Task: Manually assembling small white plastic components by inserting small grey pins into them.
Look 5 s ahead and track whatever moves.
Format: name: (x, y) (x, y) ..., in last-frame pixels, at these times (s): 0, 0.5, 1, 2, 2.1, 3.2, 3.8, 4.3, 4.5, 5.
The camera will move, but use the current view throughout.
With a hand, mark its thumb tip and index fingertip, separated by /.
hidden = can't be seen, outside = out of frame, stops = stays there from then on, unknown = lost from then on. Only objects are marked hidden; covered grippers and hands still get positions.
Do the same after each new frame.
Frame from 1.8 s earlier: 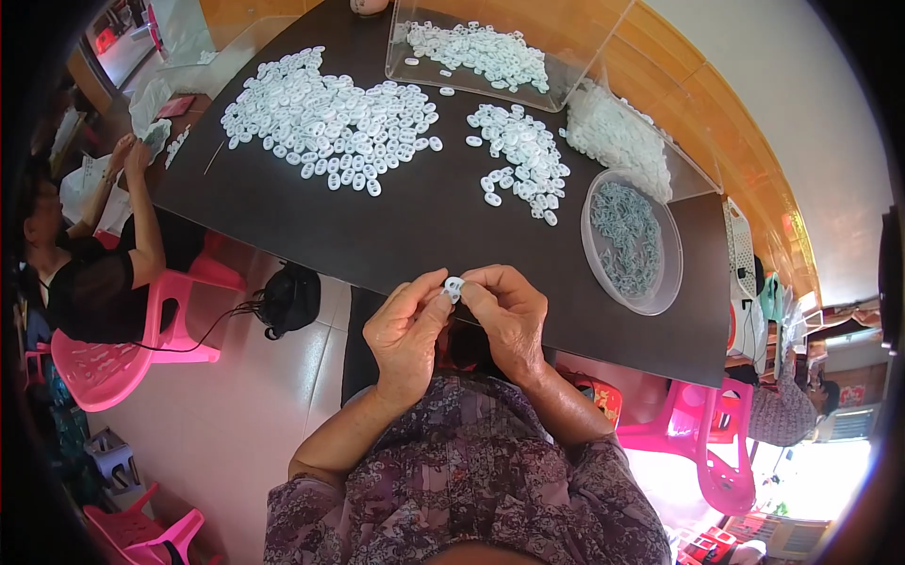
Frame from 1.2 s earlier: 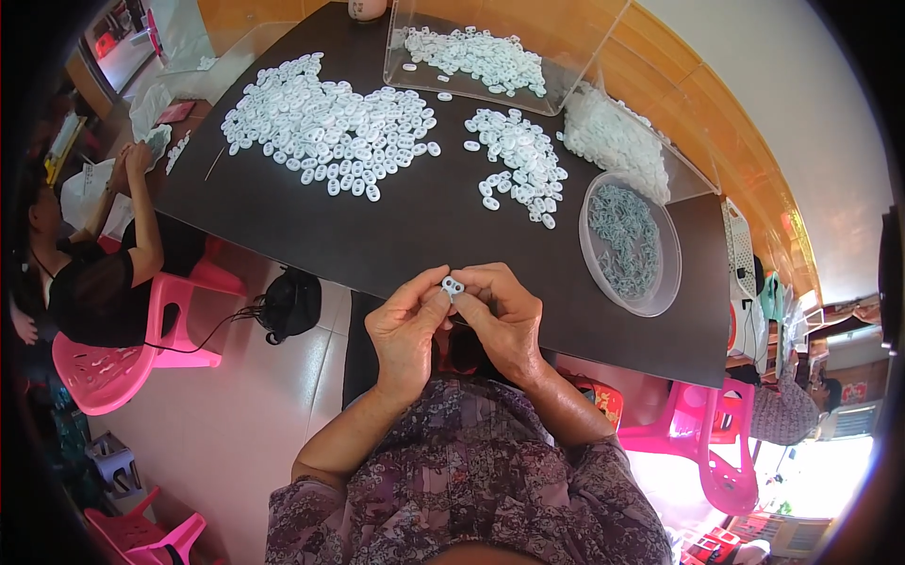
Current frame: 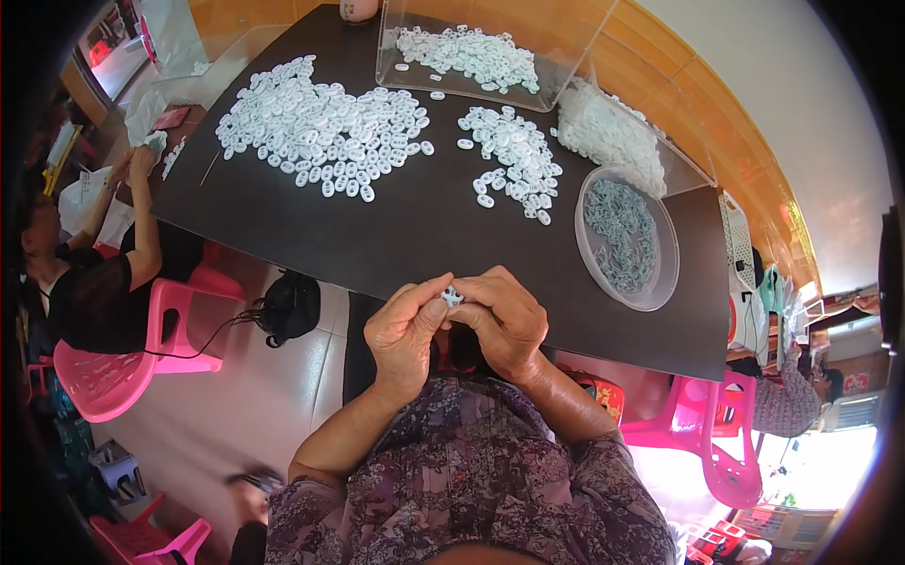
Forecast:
white oval plastic assembly: (451, 297) (448, 298) (442, 302) (438, 306) (439, 306) (431, 308) (424, 304) (511, 273) (662, 165) hidden
white oval plastic piece: (485, 201) (485, 201) (485, 201) (485, 201) (485, 201) (485, 201) (485, 201) (485, 201) (485, 201) (499, 214)
left hand: (447, 304)/(448, 276) (443, 304)/(443, 275) (438, 306)/(438, 281) (431, 309)/(434, 292) (431, 307)/(434, 292) (417, 310)/(426, 295) (403, 302)/(418, 287) (464, 289)/(465, 262) (455, 273)/(458, 259) (484, 213)/(500, 203)
right hand: (456, 305)/(461, 280) (447, 309)/(459, 282) (440, 313)/(452, 288) (433, 312)/(445, 293) (433, 311)/(445, 293) (423, 312)/(435, 293) (419, 309)/(431, 291) (516, 279)/(525, 270) (661, 176)/(666, 166) (646, 169)/(647, 159)

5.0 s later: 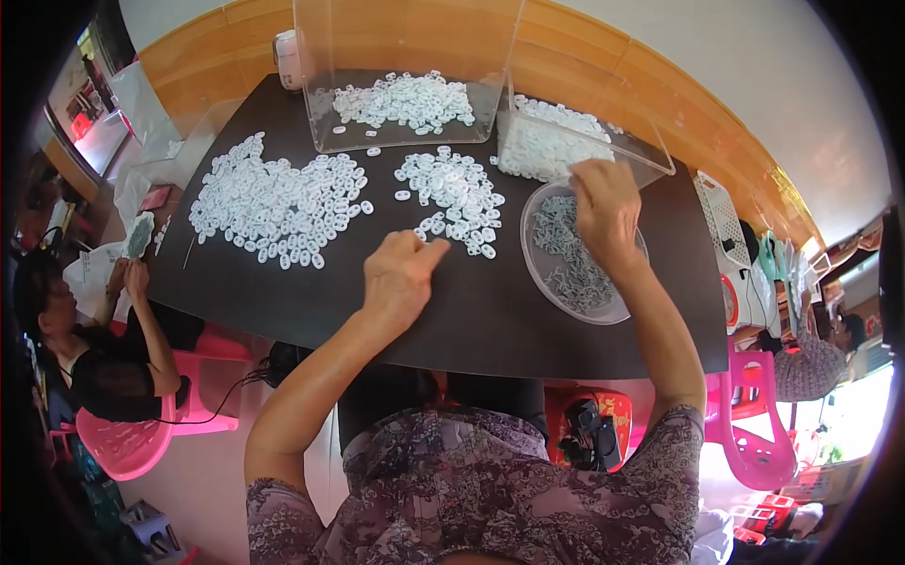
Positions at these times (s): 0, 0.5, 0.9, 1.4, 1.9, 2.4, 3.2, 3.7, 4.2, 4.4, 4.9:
white oval plastic piece: (443, 257) (459, 265) hidden hidden hidden (424, 304) (410, 309) (408, 320) (404, 325) stops
left hand: (429, 258)/(441, 247) (450, 271)/(457, 266) (460, 268)/(460, 264) (453, 259)/(453, 255) (454, 288)/(449, 280) (426, 312)/(419, 303) (414, 309)/(414, 309) (407, 319)/(412, 313) (405, 324)/(410, 319) (405, 325)/(410, 320) (412, 330)/(415, 325)
right hand: (584, 179)/(581, 169) (585, 240)/(586, 233) (581, 260)/(579, 251) (572, 268)/(572, 261) (532, 226)/(533, 225) (534, 226)/(536, 226) (427, 330)/(430, 325) (435, 323)/(432, 320) (428, 328)/(423, 323) (427, 329)/(421, 326) (425, 330)/(425, 332)

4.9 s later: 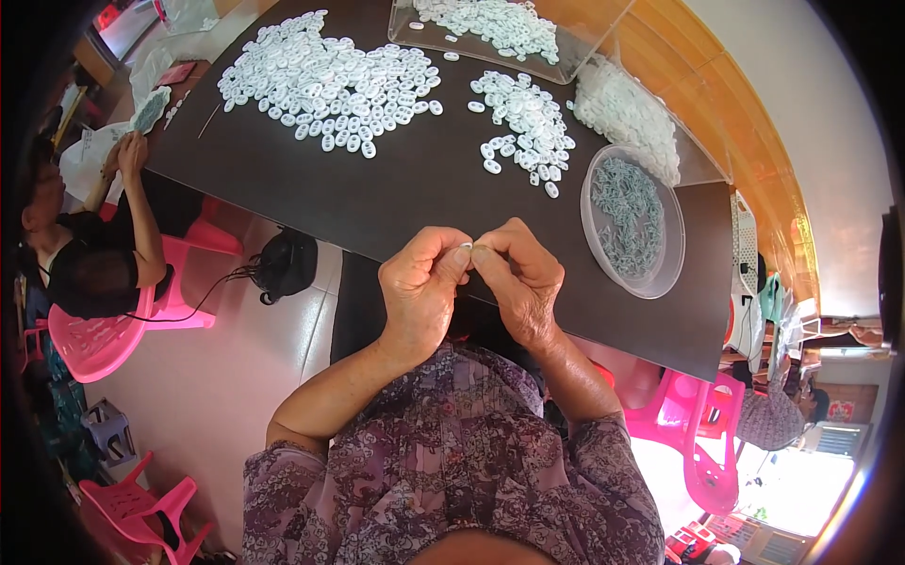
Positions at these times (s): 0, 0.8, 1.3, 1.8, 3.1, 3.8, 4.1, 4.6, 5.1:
white oval plastic piece: (465, 246) (463, 235) (449, 236) (454, 230) (456, 231) (456, 235) (457, 236) (459, 241) (458, 244)
small grey pin: (472, 247) (469, 238) (460, 236) (463, 229) hidden hidden hidden hidden hidden
white oval plastic piece: hidden hidden hidden (485, 194) (463, 224) (458, 231) (458, 232) (460, 237) (458, 240)
left hand: (469, 248)/(471, 243) (464, 240)/(469, 232) (446, 234)/(452, 232) (448, 226)/(450, 222) (453, 237)/(454, 225) (457, 238)/(455, 214) (449, 233)/(453, 215) (448, 243)/(455, 219) (448, 248)/(455, 221)
right hand: (478, 252)/(479, 253) (479, 241)/(473, 243) (498, 180)/(505, 177) (492, 200)/(488, 188) (472, 228)/(465, 215) (466, 239)/(464, 225) (458, 257)/(463, 227) stops

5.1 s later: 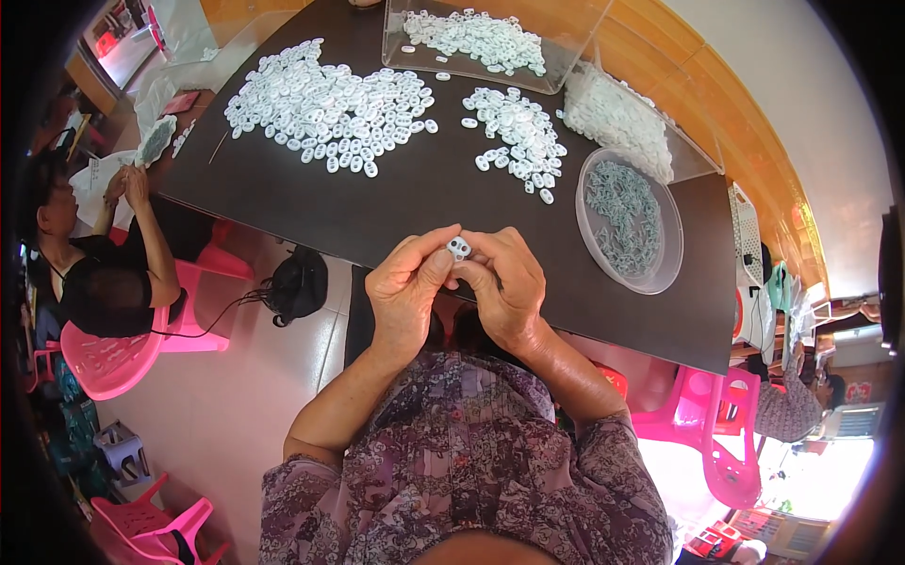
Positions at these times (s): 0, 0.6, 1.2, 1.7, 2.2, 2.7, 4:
white oval plastic piece: (458, 251) (453, 255) (452, 259) (462, 269) (465, 271) hidden hidden
white oval plastic piece: (458, 247) (452, 252) (452, 256) (462, 265) (465, 268) hidden hidden
left hand: (449, 255)/(454, 230) (441, 260)/(449, 240) (438, 263)/(445, 242) (443, 270)/(455, 250) (452, 270)/(460, 257) (466, 185)/(477, 169) (505, 202)/(506, 198)
right hand: (460, 264)/(465, 237) (453, 266)/(460, 239) (445, 269)/(460, 243) (453, 275)/(469, 248) (459, 272)/(470, 258) (620, 163)/(623, 157) (623, 200)/(622, 191)

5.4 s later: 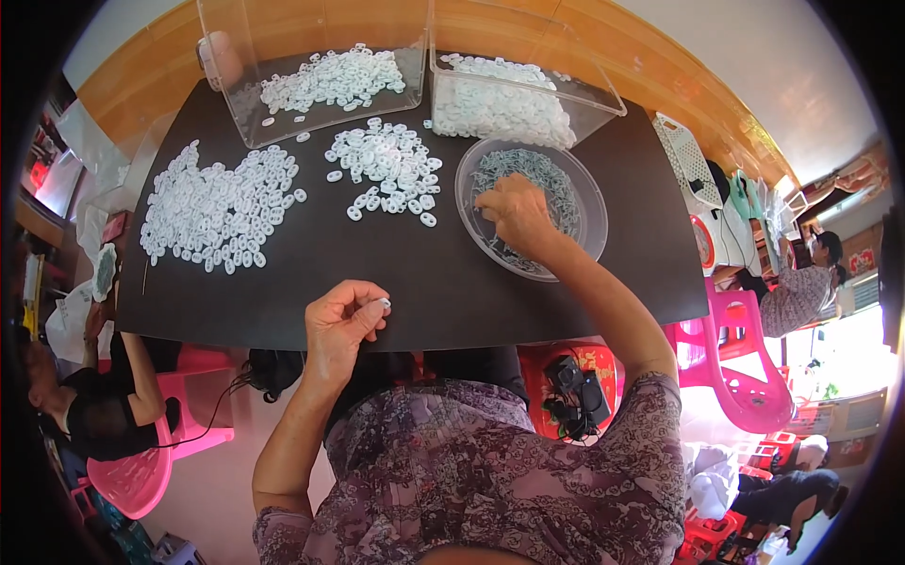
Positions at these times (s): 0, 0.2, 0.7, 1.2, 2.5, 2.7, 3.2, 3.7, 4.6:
white oval plastic piece: (385, 302) (388, 308) (383, 310) hidden (370, 296) (362, 302) (357, 308) (352, 312) (344, 314)
small grey pin: hidden hidden hidden hidden hidden (397, 284) (368, 307) (366, 308) (355, 312)
right hand: (490, 209)/(481, 207) (487, 207)/(486, 208) (493, 206)/(492, 203) (483, 213)/(488, 215) (484, 224)/(485, 220) (404, 286)/(397, 273) (378, 307)/(372, 290) (374, 311)/(369, 296) (361, 312)/(357, 300)

